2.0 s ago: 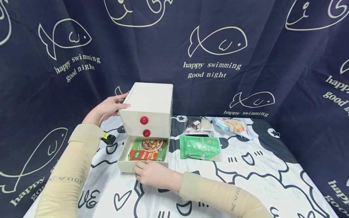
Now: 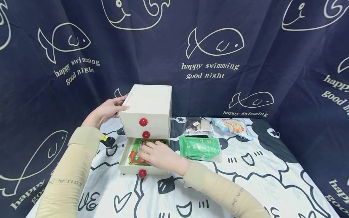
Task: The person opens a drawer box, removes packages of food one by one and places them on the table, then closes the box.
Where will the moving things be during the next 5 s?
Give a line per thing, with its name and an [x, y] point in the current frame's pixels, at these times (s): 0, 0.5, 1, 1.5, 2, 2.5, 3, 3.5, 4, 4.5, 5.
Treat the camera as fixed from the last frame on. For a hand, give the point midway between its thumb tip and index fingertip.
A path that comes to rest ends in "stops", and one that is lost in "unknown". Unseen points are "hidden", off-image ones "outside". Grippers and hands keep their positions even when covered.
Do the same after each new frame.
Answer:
red and green food packet: [146, 152] [147, 152] [146, 152] [147, 152] [146, 151] [147, 150] [147, 149] [148, 148] [150, 147] [158, 143] [177, 135]
right hand: [145, 158] [148, 159] [148, 160] [148, 157] [148, 156] [149, 154] [149, 154] [155, 148] [165, 143] [177, 137] [194, 132]

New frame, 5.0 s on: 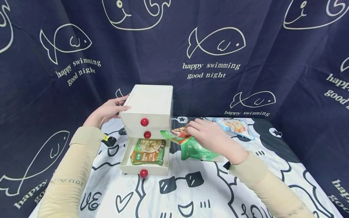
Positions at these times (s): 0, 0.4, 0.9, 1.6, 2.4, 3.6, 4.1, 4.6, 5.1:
red and green food packet: [178, 134] [192, 130] [211, 127] [229, 132] [238, 143] [239, 153] stops
right hand: [195, 132] [210, 129] [229, 128] [246, 136] [251, 146] [251, 159] stops

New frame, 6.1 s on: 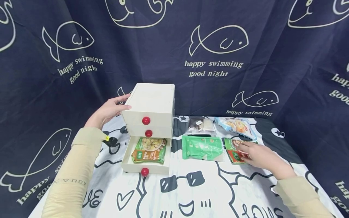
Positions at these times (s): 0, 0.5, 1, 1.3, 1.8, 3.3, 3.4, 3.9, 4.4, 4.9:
right hand: [242, 155] [229, 150] [215, 146] [205, 144] [191, 147] [154, 158] [153, 159] [150, 160] [148, 159] [147, 156]

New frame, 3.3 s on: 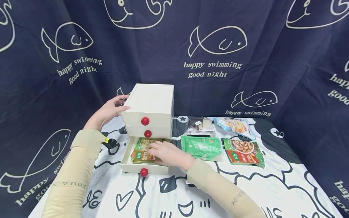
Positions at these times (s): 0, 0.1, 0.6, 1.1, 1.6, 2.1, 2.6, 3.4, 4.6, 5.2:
green and orange food packet: [148, 151] [148, 151] [149, 150] [148, 151] [148, 150] [148, 150] [146, 150] [144, 145] [156, 141] [172, 137]
right hand: [154, 158] [153, 159] [149, 161] [148, 159] [147, 157] [146, 156] [145, 154] [147, 149] [165, 144] [180, 143]

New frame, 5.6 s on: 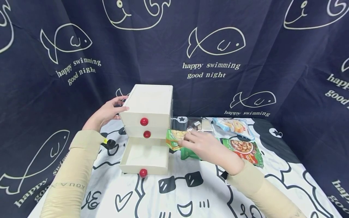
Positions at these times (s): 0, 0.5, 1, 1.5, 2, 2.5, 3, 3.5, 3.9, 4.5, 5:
green and orange food packet: [181, 139] [190, 147] [194, 157] [195, 165] [196, 170] [198, 174] stops
right hand: [187, 145] [196, 153] [200, 163] [200, 171] [199, 177] [197, 185] [198, 185] [197, 187] [198, 192] [193, 182] [180, 172]

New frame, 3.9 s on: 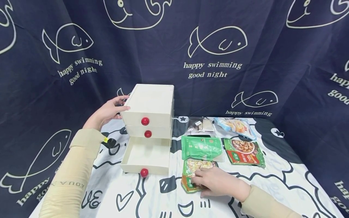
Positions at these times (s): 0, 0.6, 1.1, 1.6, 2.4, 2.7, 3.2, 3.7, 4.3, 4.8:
right hand: [200, 192] [194, 182] [181, 171] [163, 165] [148, 174] [144, 178] [142, 179] [143, 179] [144, 176] [145, 170]

